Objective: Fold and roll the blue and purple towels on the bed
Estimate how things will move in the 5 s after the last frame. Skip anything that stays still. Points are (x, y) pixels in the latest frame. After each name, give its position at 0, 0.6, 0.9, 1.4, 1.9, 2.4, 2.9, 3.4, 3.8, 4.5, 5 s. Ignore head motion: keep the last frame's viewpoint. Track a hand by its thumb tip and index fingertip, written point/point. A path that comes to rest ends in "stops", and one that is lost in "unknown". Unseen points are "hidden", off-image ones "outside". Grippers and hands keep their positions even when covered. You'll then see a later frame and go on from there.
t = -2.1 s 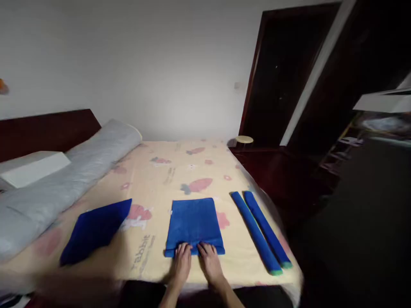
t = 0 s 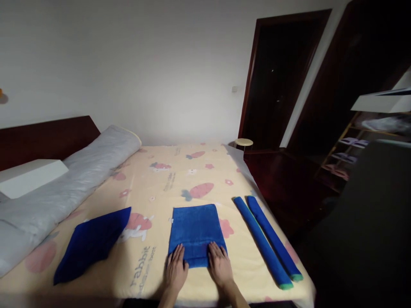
left hand: (182, 263)/(185, 247) (184, 258)/(184, 244) (187, 259)/(195, 244) (187, 257)/(194, 243) (189, 251)/(193, 237) (191, 247)/(194, 235) (180, 262)/(186, 255) (170, 271)/(180, 260) (171, 260)/(177, 259) (187, 256)/(194, 253) (184, 255)/(190, 248)
right hand: (212, 256)/(207, 245) (206, 252)/(205, 241) (198, 256)/(193, 244) (198, 251)/(194, 241) (199, 249)/(196, 237) (196, 249)/(194, 237) (213, 257)/(207, 249) (224, 265)/(218, 258) (225, 259)/(220, 257) (204, 257)/(199, 255) (209, 255)/(203, 247)

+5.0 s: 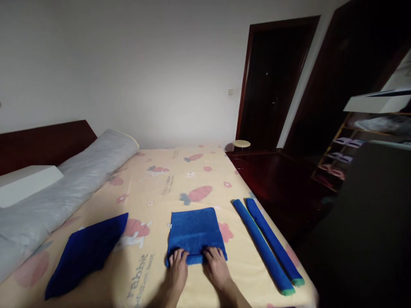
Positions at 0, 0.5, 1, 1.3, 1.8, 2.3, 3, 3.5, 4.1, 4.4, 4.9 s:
blue towel with white tag: (195, 237) (194, 236) (194, 236) (194, 236) (195, 236) (194, 237) (195, 236) (194, 239) (196, 255) stops
left hand: (183, 262)/(189, 254) (175, 259)/(181, 249) (176, 259)/(179, 247) (193, 257)/(196, 246) (190, 256)/(194, 243) (175, 255)/(178, 242) (171, 269)/(180, 255) (170, 270)/(179, 261) (172, 298)/(181, 279) (189, 292)/(198, 275) (167, 289)/(176, 278)
right hand: (208, 262)/(202, 253) (211, 255)/(207, 245) (213, 250)/(212, 241) (197, 258)/(192, 246) (196, 257)/(192, 245) (214, 247)/(212, 237) (218, 260)/(211, 251) (219, 261)/(214, 257) (225, 289)/(216, 274) (208, 292)/(198, 275) (228, 279)/(222, 270)

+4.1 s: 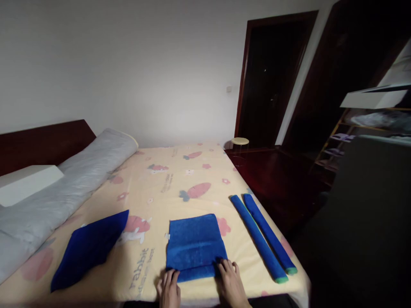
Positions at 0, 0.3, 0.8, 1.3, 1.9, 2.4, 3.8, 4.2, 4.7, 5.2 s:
blue towel with white tag: (195, 248) (196, 248) (195, 247) (195, 241) stops
left hand: (172, 287)/(181, 270) (189, 282)/(198, 266) (168, 279)/(176, 269) (181, 265)/(189, 257) (178, 261)/(184, 251) (183, 257)/(186, 247) (186, 254)/(192, 241) (177, 255)/(177, 244) (173, 253)/(175, 244) (175, 247)/(176, 236)
right hand: (223, 278)/(214, 265) (207, 282)/(197, 266) (226, 270)/(220, 261) (213, 262)/(205, 253) (205, 264)/(199, 250) (204, 253)/(199, 243) (201, 247)/(197, 239) (215, 244)/(213, 237) (213, 242)/(211, 234) (213, 239)/(211, 230)

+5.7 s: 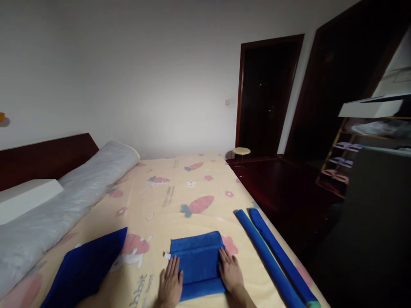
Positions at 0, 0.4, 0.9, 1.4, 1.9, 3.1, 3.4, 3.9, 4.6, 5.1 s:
left hand: (178, 271)/(179, 257) (192, 297)/(200, 283) (173, 299)/(181, 283) (172, 299)/(178, 289) (187, 298)/(195, 280) (191, 291)/(197, 278) (176, 290)/(176, 275) (182, 282)/(181, 267) (178, 275)/(181, 264) (172, 275)/(175, 263)
right hand: (219, 263)/(216, 250) (208, 299)/(197, 283) (229, 287)/(220, 277) (227, 286)/(222, 286) (214, 298)/(202, 279) (204, 295)/(197, 280) (219, 275)/(217, 266) (215, 270)/(213, 260) (218, 266)/(213, 253) (217, 260)/(215, 250)

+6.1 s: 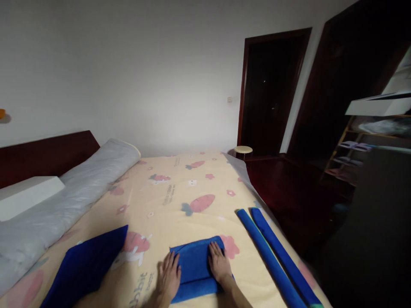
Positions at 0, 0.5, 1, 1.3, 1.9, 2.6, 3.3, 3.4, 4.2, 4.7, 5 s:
left hand: (176, 267)/(179, 254) (181, 255)/(184, 249) (171, 256)/(176, 251) (172, 253)/(173, 243) (186, 262)/(185, 248) unknown
right hand: (210, 257)/(208, 245) (198, 267)/(194, 254) unknown

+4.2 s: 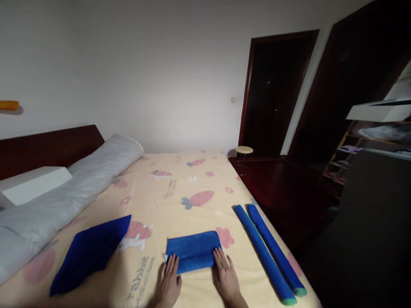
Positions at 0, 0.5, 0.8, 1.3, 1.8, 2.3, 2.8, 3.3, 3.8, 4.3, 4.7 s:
blue towel with white tag: (195, 252) (194, 251) (194, 251) (193, 260) (193, 262) (194, 262) (194, 258) stops
left hand: (176, 277)/(180, 256) (176, 276)/(180, 257) (173, 273)/(178, 261) (180, 280)/(184, 264) (175, 289)/(176, 266) (182, 287)/(185, 261) (177, 277)/(182, 268) (177, 270)/(181, 258) (186, 264)/(186, 253) (180, 260)/(179, 249) (176, 264)/(180, 249)
right hand: (215, 267)/(209, 250) (216, 269)/(207, 252) (214, 265)/(206, 254) (207, 276)/(203, 262) (220, 278)/(214, 256) (213, 281)/(208, 255) (214, 270)/(209, 263) (208, 267)/(203, 248) (205, 257)/(203, 247) (204, 252)/(202, 245) (208, 255)/(207, 244)

